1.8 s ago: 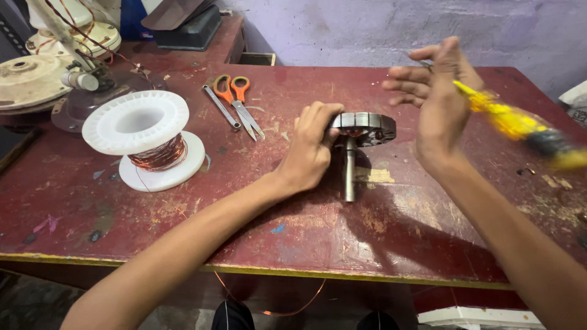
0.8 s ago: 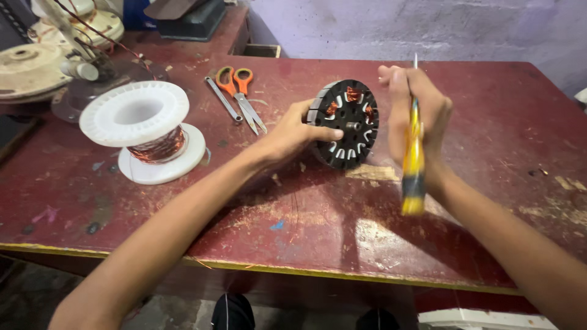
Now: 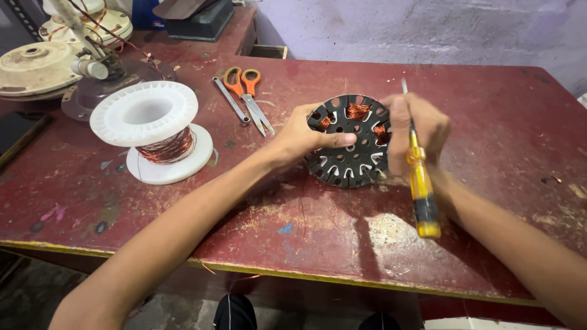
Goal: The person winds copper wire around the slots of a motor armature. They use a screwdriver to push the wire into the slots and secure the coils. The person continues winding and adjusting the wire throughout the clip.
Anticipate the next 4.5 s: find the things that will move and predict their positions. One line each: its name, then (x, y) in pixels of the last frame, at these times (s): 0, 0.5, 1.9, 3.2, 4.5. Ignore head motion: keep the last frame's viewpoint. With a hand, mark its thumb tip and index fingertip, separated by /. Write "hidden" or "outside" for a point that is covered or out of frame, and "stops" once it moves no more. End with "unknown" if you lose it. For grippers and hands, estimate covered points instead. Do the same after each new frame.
black motor armature with copper coils: (349, 142) (354, 141) (357, 142) (357, 145) (362, 143)
yellow-handled screwdriver: (417, 165) (479, 164) (441, 206) (472, 140) (492, 143)
left hand: (353, 143)/(353, 119) (348, 145)/(350, 126) (337, 102)/(355, 121) (338, 105)/(360, 117) (337, 105)/(341, 122)
right hand: (400, 97)/(386, 106) (411, 109)/(378, 115) (363, 139)/(364, 134) (366, 149)/(359, 142) (424, 124)/(386, 122)

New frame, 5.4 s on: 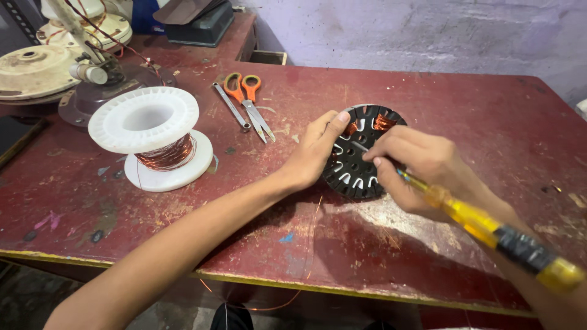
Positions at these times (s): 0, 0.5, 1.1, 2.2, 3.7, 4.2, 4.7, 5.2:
yellow-handled screwdriver: (459, 210) (468, 197) (444, 219) (452, 232) (439, 222) (436, 226) (430, 216) (412, 221)
left hand: (343, 114)/(351, 132) (344, 115)/(351, 131) (340, 114)/(339, 128) (341, 117)/(335, 134) stops
right hand: (386, 164)/(377, 160) (394, 161)/(377, 170) (385, 165)/(376, 171) (390, 175)/(380, 180) (397, 160)/(388, 168) (389, 169)/(381, 174) (392, 157)/(386, 163) (379, 168)/(381, 170)

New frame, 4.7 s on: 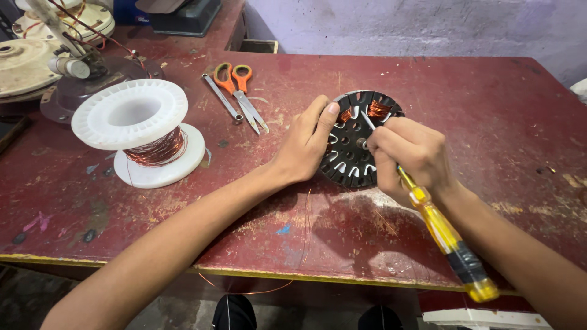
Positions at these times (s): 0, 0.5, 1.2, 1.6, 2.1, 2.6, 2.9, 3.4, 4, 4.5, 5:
yellow-handled screwdriver: (422, 202) (404, 208) (412, 203) (411, 194) (415, 192) (413, 201) (425, 193) (415, 189) (411, 192) (409, 197) (399, 193)
right hand: (383, 143)/(377, 149) (370, 155)/(372, 157) (374, 150)/(372, 150) (377, 142)/(372, 142) (378, 136)/(376, 138) (373, 143)/(372, 147) (379, 136)/(372, 143) (372, 137)/(365, 142) (367, 137)/(363, 140) (366, 143)/(362, 145) (362, 140)/(358, 143)

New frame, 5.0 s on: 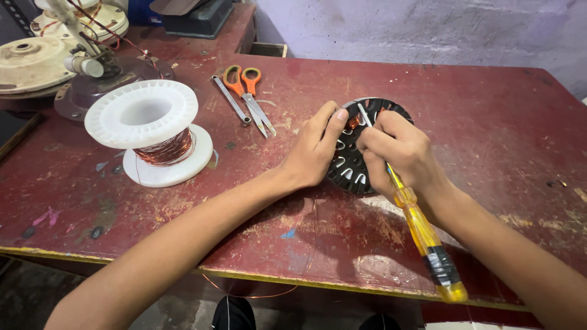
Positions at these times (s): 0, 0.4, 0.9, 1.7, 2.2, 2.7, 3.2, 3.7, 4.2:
yellow-handled screwdriver: (407, 202) (443, 210) (433, 228) (424, 224) (420, 226) (416, 229) (422, 234) (444, 225) (435, 235)
right hand: (371, 148)/(367, 150) (400, 146)/(393, 154) (387, 166)/(382, 171) (373, 168)/(372, 172) (369, 175)/(362, 180) (370, 174)/(364, 177) (374, 172)/(371, 177) (382, 173)/(373, 179) (375, 181)/(370, 186)

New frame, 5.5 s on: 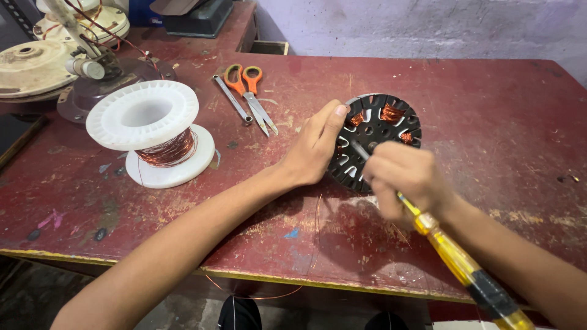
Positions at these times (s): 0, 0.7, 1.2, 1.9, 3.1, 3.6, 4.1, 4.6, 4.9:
yellow-handled screwdriver: (436, 235) (439, 222) (452, 225) (452, 231) (430, 243) (443, 238) (434, 247) (434, 239) (414, 251)
right hand: (381, 172)/(374, 179) (391, 161)/(382, 166) (400, 159)/(393, 168) (394, 172)/(389, 179) (380, 184)/(377, 189) (387, 179)/(384, 186) (375, 196)/(372, 199) (384, 181)/(382, 187) (367, 197)/(368, 199)

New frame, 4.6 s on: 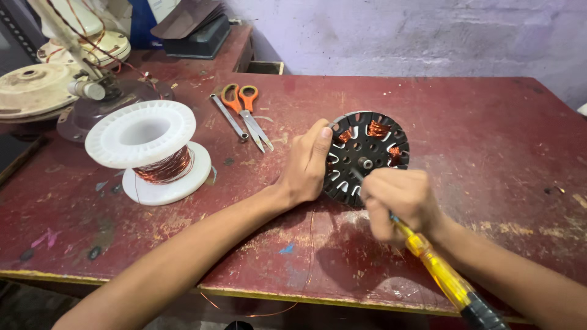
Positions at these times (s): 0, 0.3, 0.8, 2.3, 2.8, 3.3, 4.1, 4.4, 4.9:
yellow-handled screwdriver: (423, 252) (404, 264) (409, 250) (411, 257) (408, 256) (419, 253) (423, 255) (422, 256) (421, 264)
right hand: (373, 196)/(372, 202) (358, 211)/(359, 213) (369, 193)/(370, 198) (366, 204)/(366, 209) (367, 202)/(365, 206) (368, 196)/(368, 200) (368, 199)/(366, 206) (368, 201)/(366, 206) (370, 208)/(370, 212)

